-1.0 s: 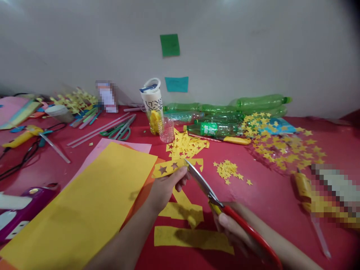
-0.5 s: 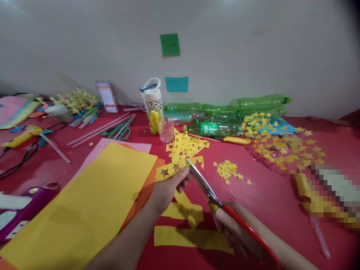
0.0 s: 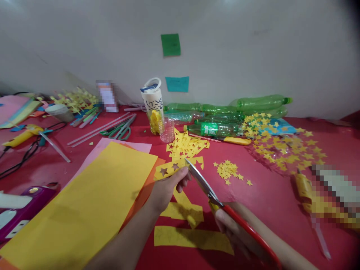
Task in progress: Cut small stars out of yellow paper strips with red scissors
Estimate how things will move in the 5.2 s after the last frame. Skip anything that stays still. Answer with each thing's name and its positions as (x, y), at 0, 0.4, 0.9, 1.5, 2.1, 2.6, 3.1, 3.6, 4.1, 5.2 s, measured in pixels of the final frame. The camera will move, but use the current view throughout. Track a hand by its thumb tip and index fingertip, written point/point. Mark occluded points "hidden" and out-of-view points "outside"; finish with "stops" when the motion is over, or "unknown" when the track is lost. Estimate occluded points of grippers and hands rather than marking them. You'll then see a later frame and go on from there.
yellow paper strip with star-shaped holes: (179, 167) (174, 155) (178, 152) (181, 153) (178, 156) (176, 162) (177, 162) (177, 159) (179, 155) (178, 160)
left hand: (185, 168)/(189, 180) (180, 163)/(182, 173) (180, 164)/(182, 171) (179, 166)/(181, 173) (179, 167)/(179, 175) (177, 168)/(177, 176) (177, 168)/(178, 176) (178, 166)/(179, 176) (181, 168)/(183, 178) (182, 170)/(184, 179)
right hand: (211, 207)/(223, 230) (208, 209)/(225, 227) (206, 210)/(224, 226) (214, 217)/(230, 232) (211, 210)/(226, 232) (210, 213)/(228, 233) (209, 214)/(228, 233) (213, 215)/(229, 230) (213, 216)/(223, 232) (210, 215)/(229, 230)

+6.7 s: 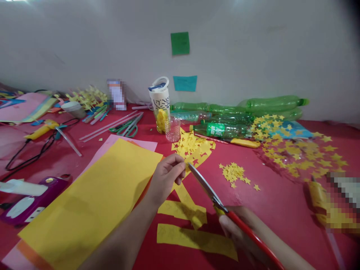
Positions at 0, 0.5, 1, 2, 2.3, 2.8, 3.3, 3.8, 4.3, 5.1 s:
red-handled scissors: (223, 208) (223, 209) (225, 210) (226, 210) (226, 210) (225, 210) (224, 209) (223, 209) (226, 202) (238, 194)
yellow paper strip with star-shaped holes: (192, 158) (200, 163) (199, 170) (201, 170) (201, 172) (200, 169) (203, 163) (199, 160) (192, 161) (219, 197)
left hand: (185, 164)/(185, 168) (185, 163)/(185, 169) (184, 165)/(182, 170) (184, 166)/(183, 173) (184, 166)/(183, 173) (184, 166)/(183, 173) (188, 168)/(189, 178) (189, 168)/(190, 180) (189, 167)/(189, 179) (218, 204)/(221, 211)
right hand: (216, 213)/(234, 232) (216, 214)/(232, 233) (218, 217)/(237, 235) (220, 219)/(225, 238) (219, 217)/(237, 237) (218, 216)/(236, 233) (219, 221)/(233, 236) (215, 211)/(227, 233) (216, 204)/(228, 223) (221, 203)/(226, 207)

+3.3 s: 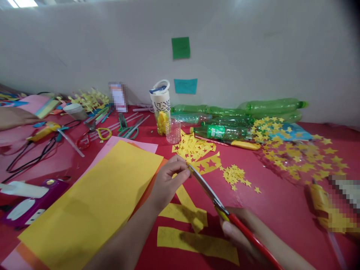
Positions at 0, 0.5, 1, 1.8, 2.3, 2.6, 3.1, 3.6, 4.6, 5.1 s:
red-handled scissors: (225, 211) (223, 212) (227, 204) (238, 196) (249, 177) (247, 181) (241, 190) (246, 186) (237, 190) (239, 189)
yellow paper strip with star-shaped holes: (204, 165) (200, 162) (192, 163) (220, 199) (198, 172) (202, 177) (216, 186) (193, 147) hidden hidden
yellow paper strip with drawn stars: (163, 202) (163, 202) (163, 202) (163, 202) (163, 202) (163, 202) (163, 202) (163, 202) (191, 189) (221, 214)
left hand: (189, 170)/(190, 180) (190, 170)/(190, 182) (189, 169)/(190, 181) (218, 207)/(222, 214) (195, 174)/(198, 180) (202, 181)/(206, 182) (212, 194)/(207, 180) (191, 149)/(194, 147) (184, 186)/(187, 188) (219, 200)/(221, 198)
right hand: (220, 224)/(234, 239) (216, 214)/(228, 236) (217, 207)/(229, 226) (221, 205)/(227, 210) (238, 176)/(239, 182) unknown

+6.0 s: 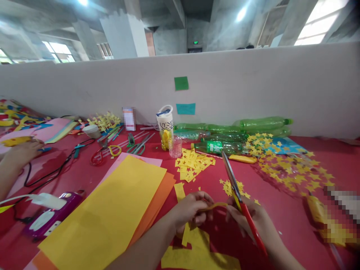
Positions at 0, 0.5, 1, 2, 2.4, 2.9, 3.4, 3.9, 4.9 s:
red-handled scissors: (240, 200) (243, 199) (249, 196) (224, 216) (226, 218) (226, 218) (225, 218) (225, 217) (233, 211)
yellow paper strip with drawn stars: (213, 206) (207, 213) (201, 206) (163, 195) (167, 198) (166, 199) (166, 197) (165, 194) (179, 189)
left hand: (214, 206)/(212, 204) (217, 210)/(217, 213) (231, 234)/(230, 215) (186, 175)/(191, 186) (192, 180)/(195, 194) (191, 180)/(195, 193) (192, 181)/(196, 190) (192, 180)/(197, 192) (191, 177)/(194, 176)
right hand: (225, 207)/(230, 212) (225, 207)/(232, 215) (229, 200)/(238, 225) (216, 227)/(230, 235) (217, 223)/(232, 241) (216, 222)/(228, 239) (216, 221)/(229, 241) (215, 224)/(231, 239) (225, 216)/(240, 233)

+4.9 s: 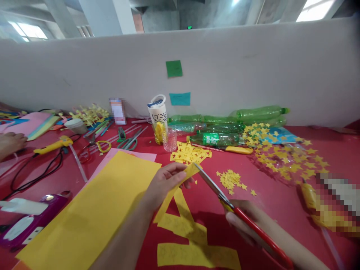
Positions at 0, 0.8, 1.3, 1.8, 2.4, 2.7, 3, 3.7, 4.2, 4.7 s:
red-handled scissors: (231, 206) (224, 210) (222, 212) (222, 212) (223, 210) (225, 208) (224, 209) (242, 189) (238, 195) (223, 206)
yellow paper strip with drawn stars: (172, 191) (173, 209) (191, 207) (191, 207) (182, 195) (182, 193) (181, 192) (205, 197) (210, 174) (174, 157)
left hand: (187, 173)/(190, 171) (190, 175)/(190, 183) (189, 175)/(184, 188) (189, 175)/(184, 187) (187, 173)/(185, 185) (186, 171)/(187, 170) (187, 171)/(188, 179) (203, 190)/(208, 193) (216, 203)/(213, 212) (183, 168)/(184, 177)
right hand: (223, 212)/(239, 227) (218, 216)/(232, 233) (217, 216)/(225, 234) (211, 222)/(227, 235) (213, 217)/(231, 232) (216, 212)/(231, 232) (211, 216)/(230, 230) (222, 195)/(229, 207) (216, 202)/(223, 211) (216, 220)/(230, 228)

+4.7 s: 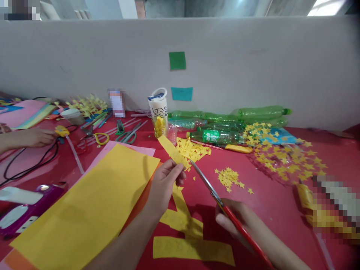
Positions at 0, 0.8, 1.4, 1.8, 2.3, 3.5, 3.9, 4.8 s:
red-handled scissors: (220, 202) (221, 208) (220, 207) (221, 208) (220, 208) (222, 211) stops
yellow paper strip with drawn stars: (173, 152) (177, 155) (175, 155) (177, 157) (176, 156) (170, 157) (158, 171) (158, 172)
left hand: (182, 164)/(183, 173) (188, 170)/(188, 175) (187, 170)/(188, 175) (187, 170)/(189, 175) (187, 170)/(189, 174) (184, 171)/(184, 177) (188, 173)/(190, 180) (187, 173)/(191, 180)
right hand: (213, 216)/(226, 224) (213, 216)/(228, 232) (212, 217)/(226, 229) (212, 216)/(226, 230) (210, 215)/(225, 229) (210, 220)/(226, 228) (217, 215)/(227, 233) (213, 212)/(223, 232)

